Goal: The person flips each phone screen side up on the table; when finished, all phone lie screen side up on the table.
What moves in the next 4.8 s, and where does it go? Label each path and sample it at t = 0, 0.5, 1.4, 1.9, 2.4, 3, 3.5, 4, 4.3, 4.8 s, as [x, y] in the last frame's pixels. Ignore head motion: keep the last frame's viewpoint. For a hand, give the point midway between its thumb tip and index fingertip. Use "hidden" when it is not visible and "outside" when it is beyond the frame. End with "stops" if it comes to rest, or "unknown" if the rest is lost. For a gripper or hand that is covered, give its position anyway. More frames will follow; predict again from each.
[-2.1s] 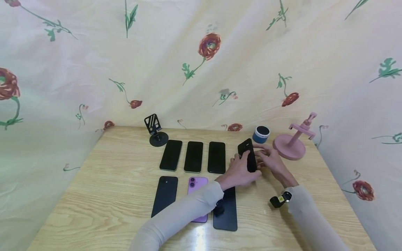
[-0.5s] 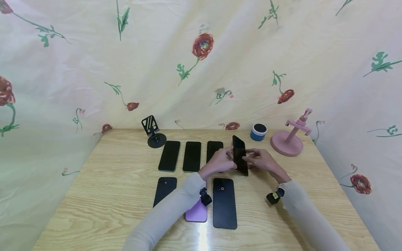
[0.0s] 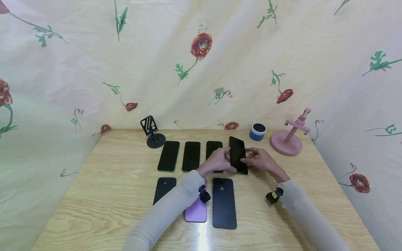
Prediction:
left hand: [240, 158] [240, 160] [240, 164] [240, 162] [240, 160] [224, 161] [195, 164] [178, 180] [176, 189] [176, 198]
right hand: [250, 155] [251, 155] [253, 155] [254, 155] [254, 156] [240, 159] [221, 166] [199, 173] [190, 178] [181, 182]

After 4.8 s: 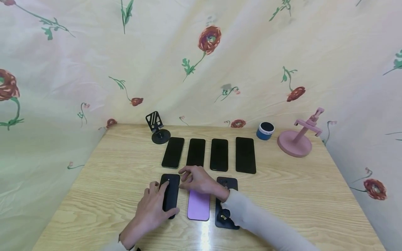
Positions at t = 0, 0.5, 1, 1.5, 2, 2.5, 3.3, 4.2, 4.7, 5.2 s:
left hand: [180, 195] [180, 200] [180, 200] [179, 199] [178, 199] [176, 198] [171, 191] [162, 192] stops
right hand: [185, 180] [183, 182] [183, 183] [183, 184] [182, 183] [181, 178] [177, 182] stops

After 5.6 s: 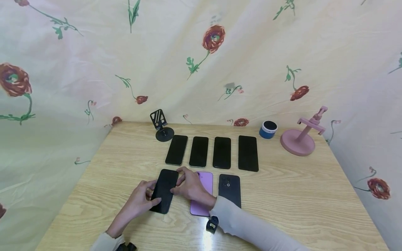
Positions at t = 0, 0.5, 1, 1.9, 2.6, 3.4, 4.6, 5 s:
left hand: [165, 191] [166, 190] [176, 181] [205, 194] [217, 202] [214, 202] [212, 198] [210, 196]
right hand: [180, 181] [183, 181] [197, 176] [217, 173] [217, 175] [213, 178] [214, 177] [214, 175]

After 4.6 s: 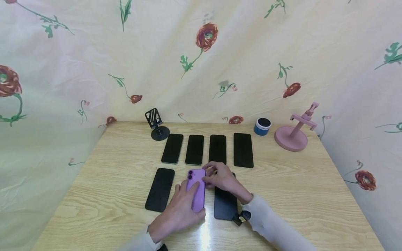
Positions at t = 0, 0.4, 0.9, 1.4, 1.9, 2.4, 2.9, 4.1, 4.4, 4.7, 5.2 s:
left hand: [208, 195] [206, 193] [204, 191] [200, 186] [193, 185] [192, 189] [197, 195] [197, 195] [196, 194] [199, 191] [215, 196]
right hand: [209, 174] [210, 172] [207, 171] [206, 175] [204, 177] [204, 179] [204, 179] [205, 179] [206, 179] [211, 176] [224, 178]

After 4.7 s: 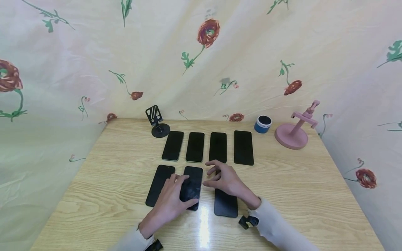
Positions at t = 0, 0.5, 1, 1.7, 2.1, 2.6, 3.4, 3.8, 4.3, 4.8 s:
left hand: [200, 188] [216, 193] [232, 204] [243, 207] [244, 206] [243, 204] [244, 202] [241, 198] [237, 194] [234, 191]
right hand: [211, 174] [225, 175] [237, 174] [241, 173] [241, 173] [241, 173] [240, 172] [240, 169] [238, 169] [233, 175]

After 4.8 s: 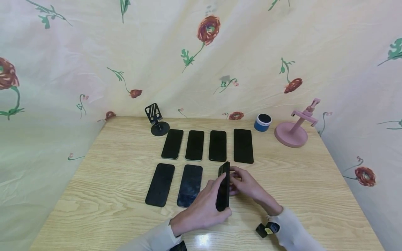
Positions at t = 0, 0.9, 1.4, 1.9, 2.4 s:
left hand: [234, 190] [225, 186] [221, 186] stops

